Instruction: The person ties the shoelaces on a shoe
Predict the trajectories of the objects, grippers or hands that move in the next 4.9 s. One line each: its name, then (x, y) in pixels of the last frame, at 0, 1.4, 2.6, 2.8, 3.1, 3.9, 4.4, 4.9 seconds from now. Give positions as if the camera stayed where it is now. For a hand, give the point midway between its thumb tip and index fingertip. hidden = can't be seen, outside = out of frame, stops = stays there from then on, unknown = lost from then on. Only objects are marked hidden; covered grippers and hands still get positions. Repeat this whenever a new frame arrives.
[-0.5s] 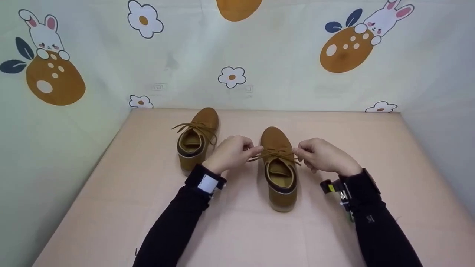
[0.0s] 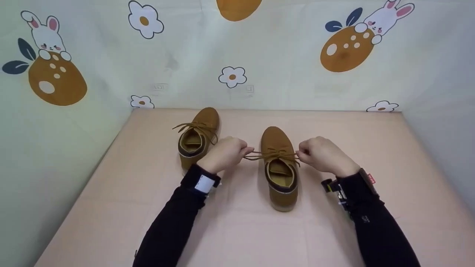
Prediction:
brown suede shoe: (279, 168) (279, 168) (279, 168) (279, 168) (279, 168) (279, 168) (273, 160) (257, 136)
brown shoelace: (278, 154) (278, 155) (278, 159) (277, 156) (278, 159) (278, 155) (274, 147) (257, 125)
left hand: (244, 155) (244, 162) (234, 161) (233, 158) (234, 161) (264, 177) (258, 166) (244, 140)
right hand: (301, 158) (302, 161) (308, 164) (310, 160) (307, 165) (296, 177) (286, 172) (267, 147)

